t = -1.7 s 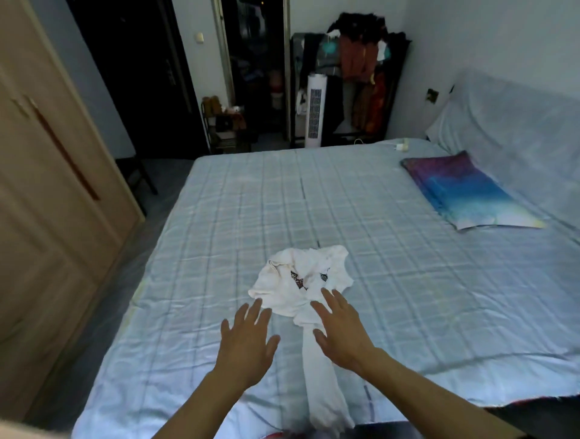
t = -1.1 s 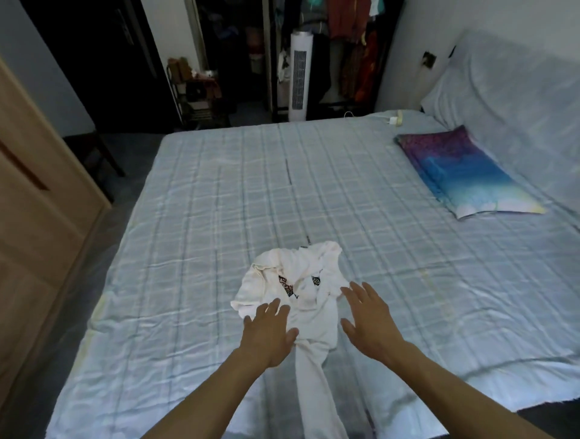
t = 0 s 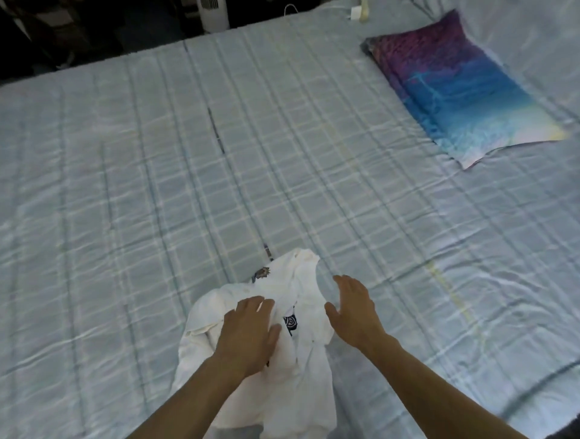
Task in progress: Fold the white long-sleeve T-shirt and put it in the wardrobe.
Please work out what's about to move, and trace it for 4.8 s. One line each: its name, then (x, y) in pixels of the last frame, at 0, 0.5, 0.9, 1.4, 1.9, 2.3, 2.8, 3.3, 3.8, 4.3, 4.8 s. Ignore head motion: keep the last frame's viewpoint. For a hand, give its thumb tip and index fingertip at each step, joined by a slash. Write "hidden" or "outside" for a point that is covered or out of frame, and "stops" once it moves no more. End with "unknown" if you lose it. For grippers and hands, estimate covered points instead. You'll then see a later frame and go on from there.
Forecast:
white long-sleeve T-shirt: (283, 353) (283, 353) (284, 344) (275, 357) outside hidden hidden hidden hidden hidden hidden
left hand: (278, 321)/(273, 298) (306, 274)/(316, 251) (303, 269)/(305, 268) (256, 270)/(257, 275) (150, 346)/(143, 374) unknown
right hand: (327, 302)/(336, 275) (321, 299)/(328, 285) (320, 310)/(321, 309) (319, 298)/(322, 302) (353, 353)/(359, 365) unknown

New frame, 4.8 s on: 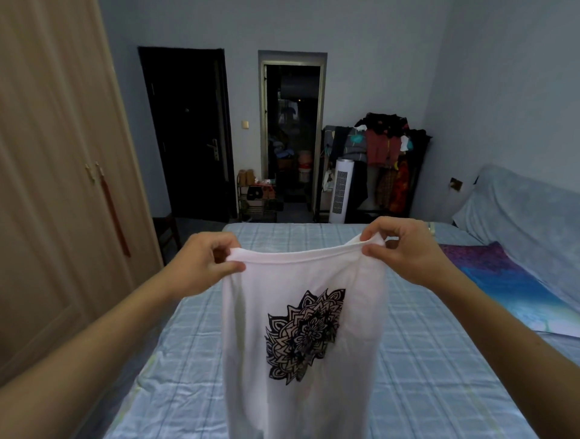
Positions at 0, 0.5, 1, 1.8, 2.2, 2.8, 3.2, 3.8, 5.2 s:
white long-sleeve T-shirt: (304, 348) (295, 349) (298, 346) (273, 370) (287, 334) (305, 237) (301, 239) (283, 397) (282, 343)
left hand: (242, 269)/(235, 264) (231, 256)/(231, 244) (231, 251)/(232, 250) (215, 260)/(220, 260) (242, 246)/(246, 247) (266, 178)/(268, 181) (254, 210)/(260, 209) outside (229, 295)/(228, 296)
right hand: (364, 250)/(363, 242) (360, 248)/(359, 241) (361, 249)/(365, 248) (333, 286)/(339, 282) (337, 258)/(340, 258) (343, 189)/(347, 192) (341, 213)/(345, 212) outside (326, 296)/(335, 308)

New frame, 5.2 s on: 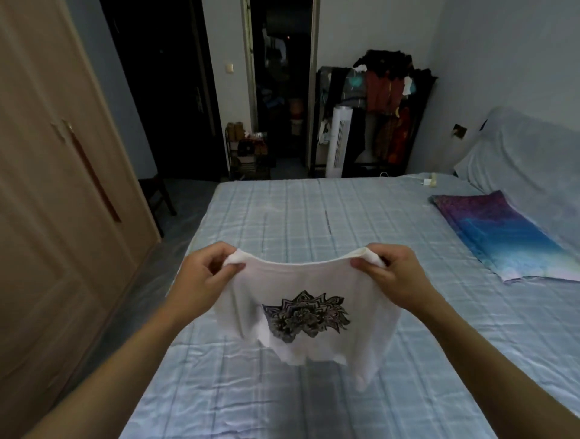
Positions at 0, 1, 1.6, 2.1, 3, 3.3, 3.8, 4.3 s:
white long-sleeve T-shirt: (306, 314) (296, 270) (299, 283) (300, 288) (272, 284) (275, 285) (253, 282) (264, 244)
left hand: (241, 264)/(240, 266) (291, 167)/(300, 172) (286, 209)/(266, 171) (291, 208)/(286, 197) (277, 159)/(270, 161) (270, 161)/(263, 163) (255, 159)/(249, 162) (205, 108)/(194, 111)
right hand: (352, 261)/(363, 273) (291, 167)/(284, 178) (314, 180)/(307, 176) (312, 176)/(306, 176) (297, 266)/(304, 248) (302, 260)/(310, 251) (296, 255)/(301, 260) (352, 185)/(360, 180)

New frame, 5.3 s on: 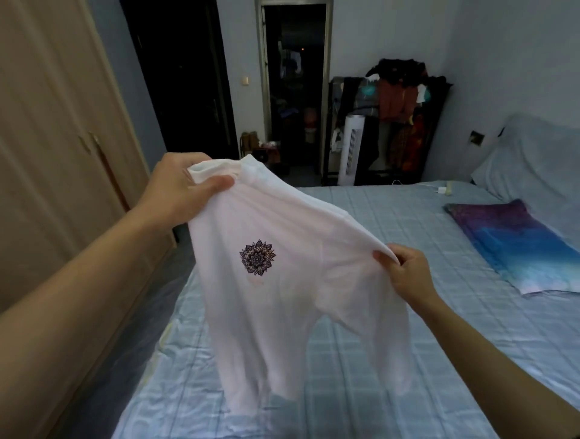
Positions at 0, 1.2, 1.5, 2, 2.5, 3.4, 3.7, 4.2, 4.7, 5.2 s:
white long-sleeve T-shirt: (281, 276) (298, 217) (299, 195) (303, 349) (301, 409) (294, 409) stops
left hand: (231, 175)/(225, 177) (267, 156)/(264, 158) (264, 168)/(262, 167) (262, 361)/(275, 350) outside (282, 418)/(279, 393) (285, 394)/(281, 373) (285, 320)/(281, 306) (286, 320)/(281, 306) (354, 336)/(355, 332)
right hand: (375, 255)/(381, 264) (361, 184)/(356, 185) (362, 180)/(357, 177) (366, 347)/(359, 344) outside (304, 400)/(308, 377) (302, 365)/(308, 345) (296, 318)/(301, 304) (297, 315)/(303, 301) (371, 328)/(365, 319)

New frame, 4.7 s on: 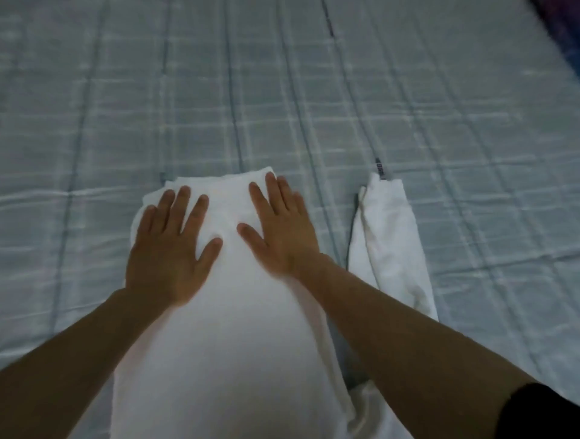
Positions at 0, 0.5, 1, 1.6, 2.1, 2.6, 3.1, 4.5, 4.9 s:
white long-sleeve T-shirt: (231, 353) (231, 353) (209, 331) (235, 380) (238, 366) (219, 306) (318, 375) (248, 359) (248, 359)
left hand: (214, 238)/(199, 200) (404, 284)/(399, 264) (421, 311)/(393, 305) (372, 275)/(348, 292) (379, 221)/(377, 216) (471, 274)/(468, 241) (530, 199)/(491, 199) (201, 229)/(183, 190) (226, 307)/(211, 261)
right hand: (243, 223)/(256, 184) (426, 246)/(411, 223) (395, 261)/(398, 230) (394, 256)/(404, 221) (419, 218)/(422, 210) (479, 230)/(483, 237) (489, 222)/(481, 205) (213, 300)/(219, 253) (230, 378)/(235, 318)

